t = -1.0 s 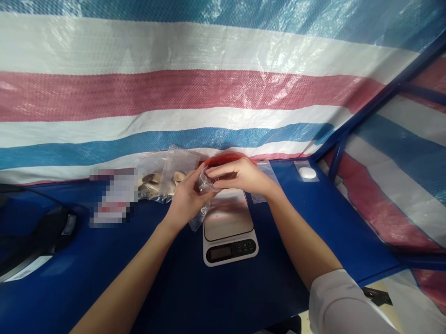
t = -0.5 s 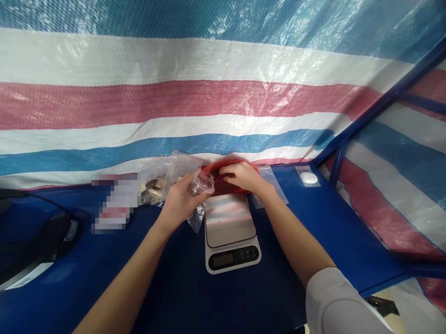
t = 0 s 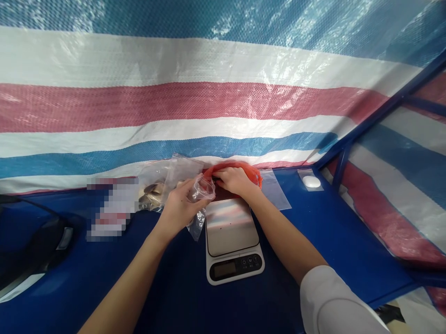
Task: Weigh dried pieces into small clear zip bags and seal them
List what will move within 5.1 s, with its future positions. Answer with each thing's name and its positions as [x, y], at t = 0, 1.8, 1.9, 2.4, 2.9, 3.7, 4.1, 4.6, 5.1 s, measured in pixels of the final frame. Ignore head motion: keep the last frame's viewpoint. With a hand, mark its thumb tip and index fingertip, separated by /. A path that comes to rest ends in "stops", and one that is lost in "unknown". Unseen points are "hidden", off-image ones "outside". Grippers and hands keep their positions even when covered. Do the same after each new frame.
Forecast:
small bunch of dried pieces: hidden hidden hidden hidden hidden [217, 179] [221, 179] [211, 193] hidden
left hand: [213, 196]/[208, 176] [220, 200]/[216, 180] [217, 198]/[210, 176] [213, 195]/[203, 175] [212, 194]/[205, 176] [213, 193]/[205, 175] [214, 198]/[211, 177] [222, 200]/[216, 176] [223, 200]/[213, 171]
right hand: [218, 180]/[212, 176] [218, 188]/[209, 192] [223, 183]/[214, 185] [212, 182]/[208, 181] [207, 184]/[208, 183] [217, 179]/[211, 178] [220, 183]/[211, 179] [213, 196]/[204, 200] [211, 192]/[202, 192]

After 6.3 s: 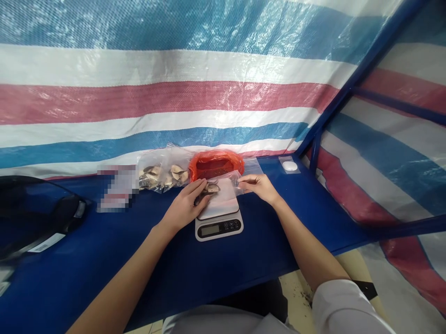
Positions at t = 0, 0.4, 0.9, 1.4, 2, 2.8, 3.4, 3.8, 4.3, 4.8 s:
left hand: [211, 197]/[210, 182] [191, 198]/[192, 186] [191, 208]/[190, 193] [191, 208]/[190, 193] [191, 209]/[192, 193] [197, 201]/[200, 189] [207, 199]/[211, 187] [207, 189]/[209, 182] [220, 173]/[219, 175] [216, 170]/[212, 173]
right hand: [238, 186]/[238, 182] [252, 182]/[250, 179] [248, 197]/[244, 185] [248, 197]/[244, 185] [248, 196]/[244, 185] [244, 182]/[243, 176] [238, 186]/[238, 180] [234, 186]/[233, 179] [227, 176]/[223, 174] [230, 166]/[229, 163]

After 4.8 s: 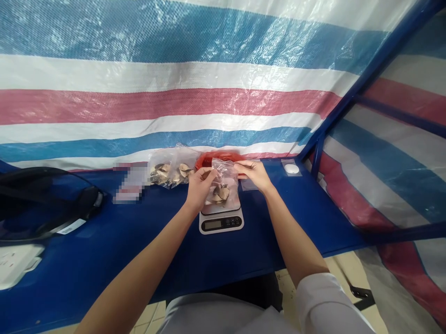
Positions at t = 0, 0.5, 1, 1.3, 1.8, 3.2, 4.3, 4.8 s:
clear zip bag of dried pieces: [222, 185] [223, 189] [220, 191] [220, 191] [221, 192] [221, 194] stops
left hand: [220, 169]/[217, 172] [218, 166]/[219, 171] [212, 170]/[211, 173] [212, 170]/[211, 174] [210, 172]/[210, 174] [213, 175]/[211, 176] [217, 176]/[216, 178] [218, 178]/[216, 180]
right hand: [233, 166]/[233, 163] [231, 166]/[230, 165] [230, 170]/[230, 172] [232, 171]/[231, 173] [232, 170]/[233, 173] [230, 172]/[230, 176] [227, 173]/[227, 176] [225, 176]/[226, 177]

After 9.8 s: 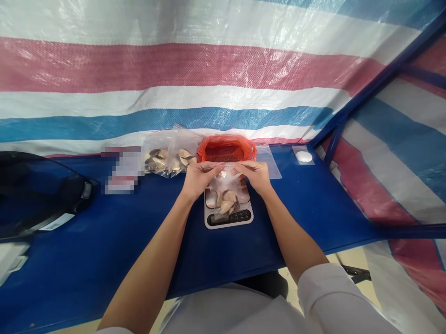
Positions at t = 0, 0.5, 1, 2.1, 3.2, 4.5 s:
clear zip bag of dried pieces: [226, 190] [228, 191] [227, 188] [227, 184] [154, 137] [156, 143]
left hand: [226, 167]/[222, 166] [227, 167]/[223, 168] [221, 163]/[220, 169] [218, 161]/[219, 166] [144, 142]/[147, 133] [162, 145]/[164, 137]
right hand: [235, 164]/[233, 167] [232, 165]/[231, 167] [237, 161]/[234, 163] [239, 160]/[236, 161] [158, 137]/[159, 131] [187, 159]/[181, 155]

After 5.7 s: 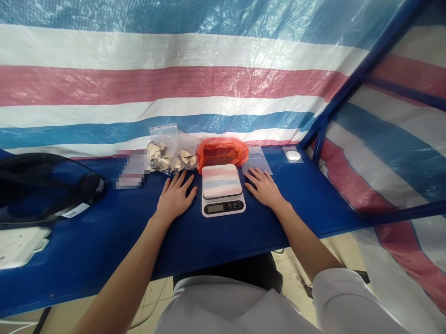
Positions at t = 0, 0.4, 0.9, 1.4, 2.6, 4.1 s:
clear zip bag of dried pieces: [162, 147] [162, 147] [162, 147] [162, 147] [167, 144] [208, 175]
left hand: [195, 187]/[193, 175] [195, 188]/[193, 175] [195, 187]/[193, 175] [185, 176]/[185, 171] [168, 152]/[175, 143] [201, 175]/[198, 169]

